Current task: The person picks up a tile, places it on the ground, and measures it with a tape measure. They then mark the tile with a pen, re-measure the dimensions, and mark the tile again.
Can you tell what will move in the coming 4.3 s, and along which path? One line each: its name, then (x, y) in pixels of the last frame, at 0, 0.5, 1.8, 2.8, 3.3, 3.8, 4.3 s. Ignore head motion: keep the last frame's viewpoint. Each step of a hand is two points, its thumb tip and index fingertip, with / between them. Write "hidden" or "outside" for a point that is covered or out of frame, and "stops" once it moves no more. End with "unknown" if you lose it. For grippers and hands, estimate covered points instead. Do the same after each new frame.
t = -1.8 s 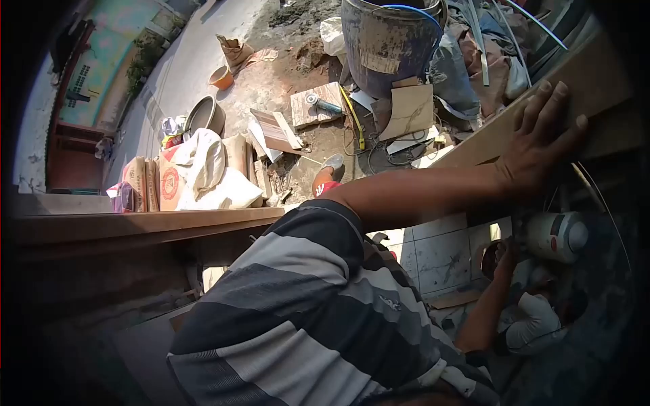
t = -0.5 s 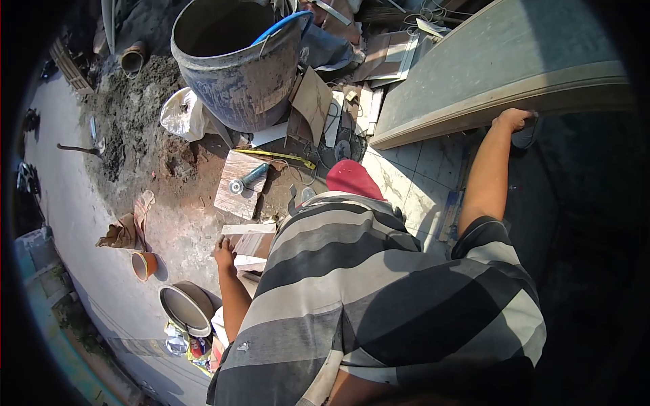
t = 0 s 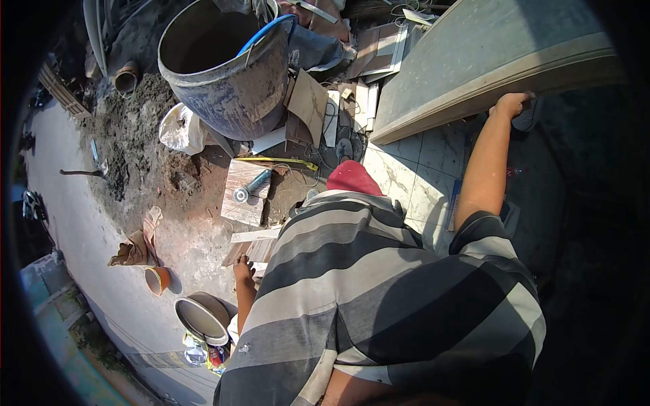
white marble-patterned tile: (382, 51) (382, 51) (383, 40) (365, 34) (364, 33) (365, 33) (374, 26)
left hand: (243, 253)/(242, 250) (197, 123)/(185, 124) (193, 80)/(172, 81) (200, 61)/(184, 67) (199, 62)/(184, 71) (192, 71)/(176, 77) (193, 67)/(181, 70)
right hand: (534, 97)/(513, 96) (409, 132)/(405, 138) (382, 65)/(394, 71) (362, 44)/(367, 49) (363, 45)/(364, 49) (364, 46)/(365, 49) (381, 35)/(386, 39)

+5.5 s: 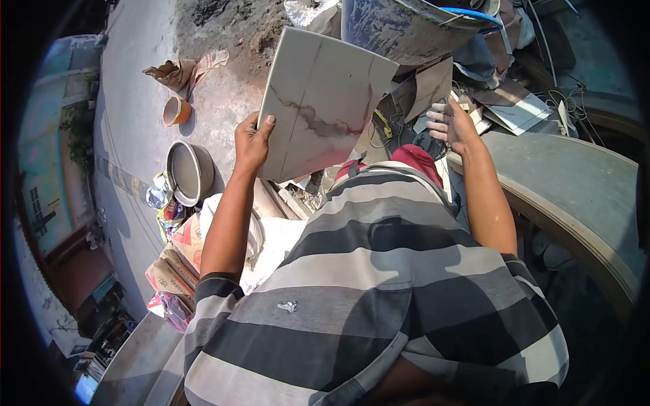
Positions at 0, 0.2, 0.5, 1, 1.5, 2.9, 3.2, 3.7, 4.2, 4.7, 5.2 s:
white marble-patterned tile: (320, 107) (263, 113) (226, 125) (233, 116) hidden (328, 140) (334, 153) (331, 147) (323, 141) (319, 153) (307, 159)
left hand: (274, 117)/(275, 120) (214, 145)/(222, 144) (164, 191)/(173, 182) (166, 146)/(170, 133) unknown
right hand: (450, 97)/(432, 107) (403, 100)/(394, 113) (364, 57)/(352, 67) (349, 83)/(355, 27) unknown

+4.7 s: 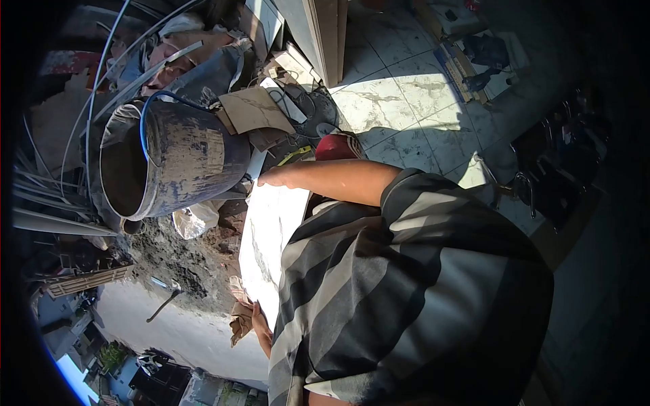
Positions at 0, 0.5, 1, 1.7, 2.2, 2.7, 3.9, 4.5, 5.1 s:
white marble-patterned tile: (270, 239) (273, 249) (268, 243) (269, 246) (267, 243) (269, 247) (298, 263) (310, 256) (302, 262)
right hand: (255, 191)/(259, 191) (250, 202)/(256, 206) (249, 196)/(254, 198) (248, 199)/(254, 197) (248, 197)/(252, 194) (250, 196)/(257, 196) (257, 225)/(269, 218) (271, 213)/(282, 208) (260, 224)/(269, 219)

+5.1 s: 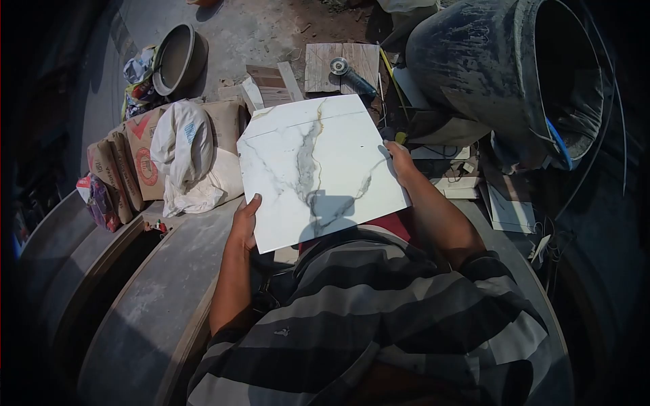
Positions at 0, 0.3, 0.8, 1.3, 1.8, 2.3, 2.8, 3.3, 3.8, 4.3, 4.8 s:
white marble-patterned tile: (317, 171) (314, 177) (294, 123) (305, 98) (334, 85) (337, 81) (343, 78) (346, 86) stops
blue angle grinder: (352, 78) (352, 78) (354, 79) (360, 75) (392, 68) (382, 69) (378, 73) (342, 112) (342, 128) (342, 128) (350, 129)
left hand: (260, 195)/(266, 191) (269, 197)/(272, 191) (275, 146)/(270, 144) (282, 116)/(277, 114) (304, 93)/(305, 92) (305, 94)/(303, 98) (318, 85)/(313, 83) (307, 67)/(305, 65) (317, 79)/(317, 75) (318, 124)/(317, 124) (331, 101)/(332, 101)
right hand: (386, 142)/(381, 145) (371, 150)/(367, 153) (357, 100)/(369, 93) (364, 89)/(370, 79) (384, 78)/(393, 75) (376, 80)/(386, 76) (371, 86)/(382, 82) (353, 119)/(349, 107) (351, 132)/(350, 126) (352, 133)/(350, 123) (398, 133)/(399, 131)

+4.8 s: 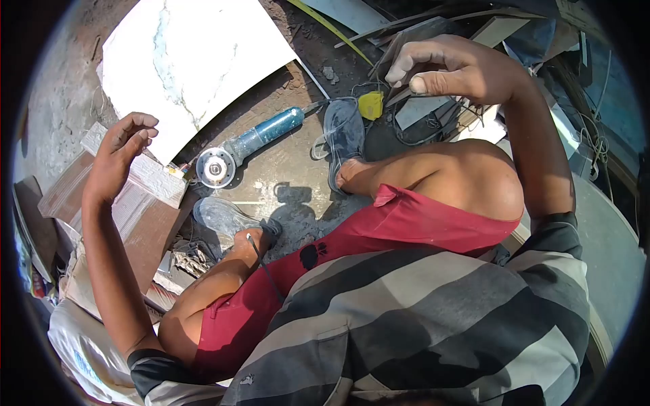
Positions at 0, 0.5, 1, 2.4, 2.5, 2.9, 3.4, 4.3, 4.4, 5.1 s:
yellow tape measure: (371, 105) (371, 105) (371, 103) (401, 106) (389, 117) (452, 146) (474, 191) (438, 313) (435, 305) (399, 279)
left hand: (146, 134)/(154, 127) (149, 108)/(158, 100) (152, 103)/(159, 98) outside/(296, 13) outside outside (429, 53)/(425, 48) unknown
right hand: (415, 93)/(401, 84) (421, 145)/(420, 143) (369, 113)/(381, 112) (467, 133)/(461, 103) (449, 143)/(445, 106) (470, 169)/(468, 137) (458, 196)/(465, 184) (431, 318)/(437, 315) (428, 310)/(431, 308) (397, 284)/(400, 287)

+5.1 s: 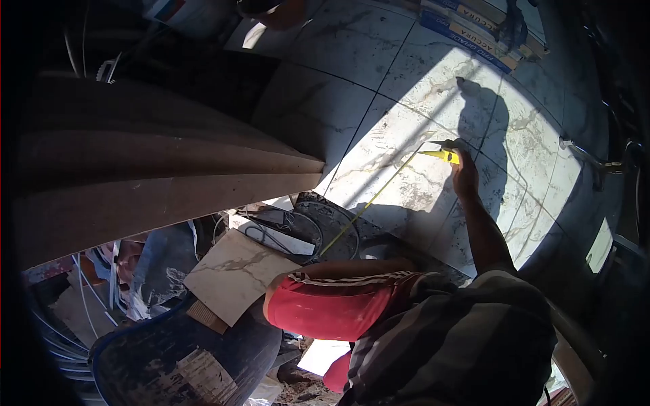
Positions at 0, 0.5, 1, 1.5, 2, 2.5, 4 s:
yellow tape measure: (449, 156) (485, 192) (452, 244) (133, 342) (313, 266) (276, 310) outside
left hand: (189, 401)/outside (188, 400)/outside (189, 399)/outside (189, 398)/outside (188, 398)/outside (226, 395)/(214, 397) (337, 403)/(346, 397)
right hand: (455, 161)/(459, 151) (489, 197)/(493, 186) (459, 251)/(456, 236) (154, 356)/(137, 326) (313, 268)/(315, 258) (284, 311)/(277, 308) outside

